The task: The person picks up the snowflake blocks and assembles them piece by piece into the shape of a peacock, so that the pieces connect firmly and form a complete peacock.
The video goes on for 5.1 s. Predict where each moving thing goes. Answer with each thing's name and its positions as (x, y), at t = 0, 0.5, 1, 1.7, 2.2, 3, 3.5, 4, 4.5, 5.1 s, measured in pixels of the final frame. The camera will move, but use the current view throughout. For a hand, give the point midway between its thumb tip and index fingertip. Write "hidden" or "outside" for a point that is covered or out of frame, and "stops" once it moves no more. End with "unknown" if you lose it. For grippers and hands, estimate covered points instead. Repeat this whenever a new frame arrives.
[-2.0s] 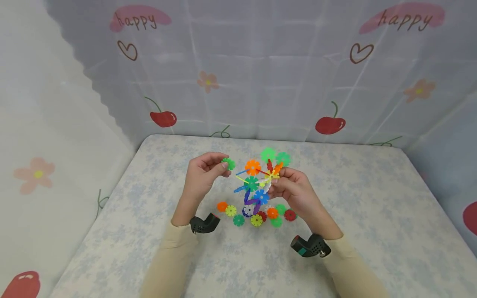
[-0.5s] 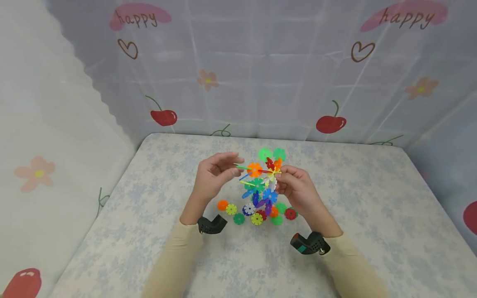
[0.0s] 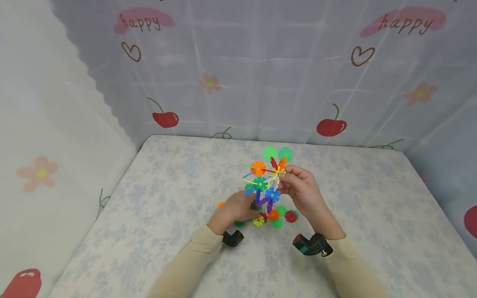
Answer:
multicolored snowflake block peacock assembly: (268, 178) (268, 178) (268, 185) (268, 189) (267, 190) (266, 189) (267, 186) (265, 188) stops
light green snowflake block: (246, 166) (246, 169) (246, 179) (247, 189) (245, 186) (245, 184) (248, 180) (242, 178) stops
yellow snowflake block: (259, 220) (256, 218) (242, 171) (248, 180) (248, 179) (247, 176) (250, 171) stops
left hand: (258, 213) (258, 219) (244, 171) (249, 180) (246, 177) (246, 171) (251, 173) (252, 173) (255, 175) (256, 177)
right hand: (283, 177) (283, 176) (284, 180) (284, 183) (282, 187) (281, 184) (281, 182) (280, 184) stops

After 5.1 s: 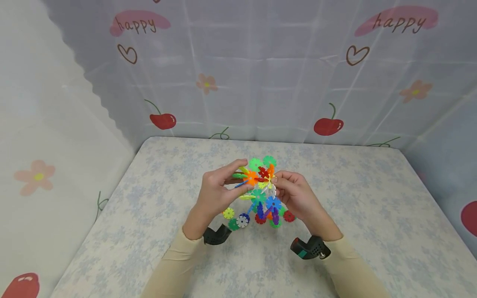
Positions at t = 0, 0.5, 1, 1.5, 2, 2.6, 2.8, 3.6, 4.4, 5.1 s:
light green snowflake block: (239, 175) (240, 175) (239, 176) (242, 175) (245, 175) (245, 177) (244, 178) (239, 190) (238, 191) hidden
yellow snowflake block: (244, 171) (244, 171) (244, 170) (242, 175) (248, 166) (247, 169) (247, 170) (242, 182) (242, 184) hidden
dark green snowflake block: hidden hidden hidden hidden (248, 188) (247, 197) (245, 200) (243, 170) (243, 172) (246, 175)
left hand: (253, 177) (253, 178) (253, 176) (241, 170) (247, 191) (249, 198) (249, 200) (242, 171) (242, 174) (247, 177)

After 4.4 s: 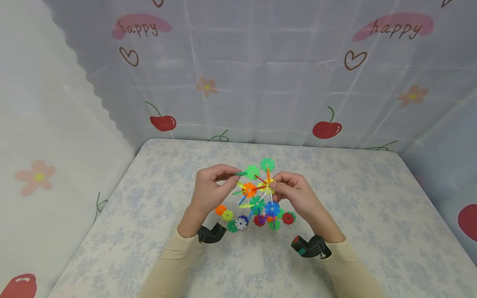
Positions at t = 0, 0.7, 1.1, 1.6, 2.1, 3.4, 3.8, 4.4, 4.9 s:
multicolored snowflake block peacock assembly: (259, 191) (258, 192) (258, 192) (257, 192) (257, 193) (260, 204) (262, 206) (258, 199) (264, 192)
light green snowflake block: (237, 193) hidden hidden (236, 192) (235, 194) (237, 211) (236, 207) (235, 202) (242, 191)
yellow snowflake block: (241, 185) hidden hidden hidden (238, 186) (237, 201) (239, 203) (236, 192) (243, 183)
dark green snowflake block: (241, 174) (245, 177) (243, 176) (242, 174) (240, 172) (239, 182) (239, 185) (238, 179) (244, 172)
left hand: (241, 176) (246, 179) (246, 178) (245, 177) (242, 173) (239, 182) (238, 184) (239, 174) (247, 223)

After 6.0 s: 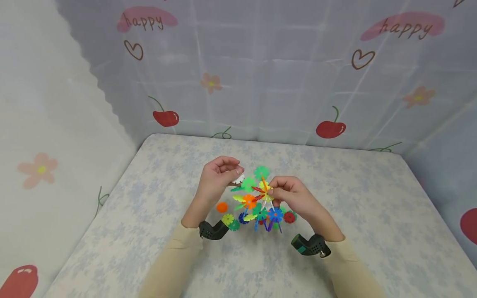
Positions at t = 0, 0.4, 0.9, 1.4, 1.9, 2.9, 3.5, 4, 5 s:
multicolored snowflake block peacock assembly: (259, 201) (258, 202) (258, 201) (256, 200) (252, 196) (250, 195) (248, 194) (250, 193) (258, 192)
light green snowflake block: (239, 207) (240, 208) (239, 206) hidden hidden hidden hidden (230, 194) (236, 192)
yellow snowflake block: (238, 199) (239, 200) (238, 199) (237, 196) (235, 192) hidden hidden (232, 187) (238, 184)
dark green snowflake block: (237, 189) (236, 192) (236, 191) hidden hidden (224, 208) stops
left hand: (242, 168) (239, 166) (237, 166) (236, 166) (232, 166) (232, 168) (231, 167) (231, 160) (239, 175)
right hand: (272, 196) (271, 198) (270, 198) (267, 198) (262, 196) (260, 195) (257, 193) (264, 192) (274, 187)

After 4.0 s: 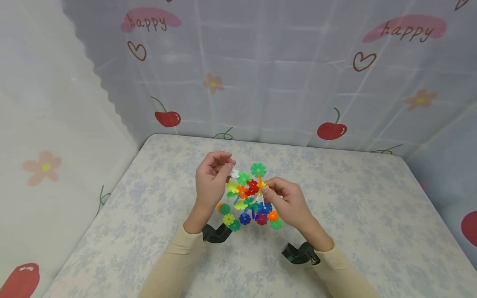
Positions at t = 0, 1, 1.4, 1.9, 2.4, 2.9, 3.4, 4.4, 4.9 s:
multicolored snowflake block peacock assembly: (250, 194) (259, 192) (260, 195) (267, 202) (264, 190) (267, 187) (270, 197) (269, 192) (272, 187)
light green snowflake block: (231, 195) (237, 193) (238, 196) (241, 195) (244, 193) (247, 188) (247, 191) (249, 197) (253, 193)
yellow snowflake block: (233, 187) (239, 184) (240, 189) (245, 200) (244, 185) (248, 181) (247, 195) (249, 189) (253, 185)
dark green snowflake block: (224, 209) (224, 209) (224, 209) (224, 209) (224, 209) (228, 205) (245, 179) (248, 172) (253, 169)
white snowflake block: (234, 173) (241, 171) (242, 175) (247, 183) (245, 177) (248, 173) (247, 185) (248, 181) (253, 177)
left hand: (233, 160) (240, 175) (242, 177) (249, 186) unknown
right hand: (265, 192) (274, 187) (275, 191) (280, 195) (278, 188) (281, 185) (283, 190) (283, 185) (285, 183)

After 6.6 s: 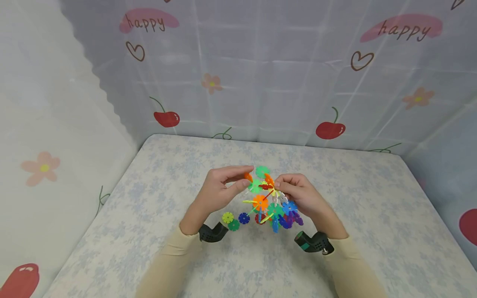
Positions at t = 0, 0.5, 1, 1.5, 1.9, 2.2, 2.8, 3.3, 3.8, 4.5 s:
multicolored snowflake block peacock assembly: (271, 200) (263, 199) (263, 184) (259, 167) (237, 163) (232, 160) (237, 159) (246, 163) (249, 165) (230, 156)
light green snowflake block: hidden hidden hidden (252, 148) (228, 143) (226, 137) (239, 134) (256, 142) (263, 144) (239, 136)
yellow snowflake block: (248, 202) (245, 190) (243, 179) (261, 146) (238, 142) (237, 138) (248, 139) (262, 148) (269, 151) (246, 142)
dark green snowflake block: hidden (239, 180) (259, 163) (280, 145) (257, 145) (255, 144) (262, 148) (272, 159) (277, 163) (256, 153)
white snowflake block: hidden (236, 189) (255, 167) (273, 145) (250, 142) (249, 141) (255, 143) (266, 154) (271, 156) (250, 147)
orange snowflake block: (249, 177) (245, 175) (253, 158) (285, 153) (263, 151) (260, 152) (265, 156) (275, 167) (277, 172) (257, 160)
yellow snowflake block: hidden hidden hidden hidden hidden (263, 183) (278, 172) (277, 175) (277, 182) (258, 166)
left hand: (253, 179) (254, 181) (238, 156) (268, 184) (248, 169) (242, 163) (243, 167) (254, 174) (257, 175) (242, 163)
right hand: (279, 190) (273, 192) (276, 182) (270, 181) (260, 186) (264, 190) (276, 175) (277, 178) (277, 184) unknown

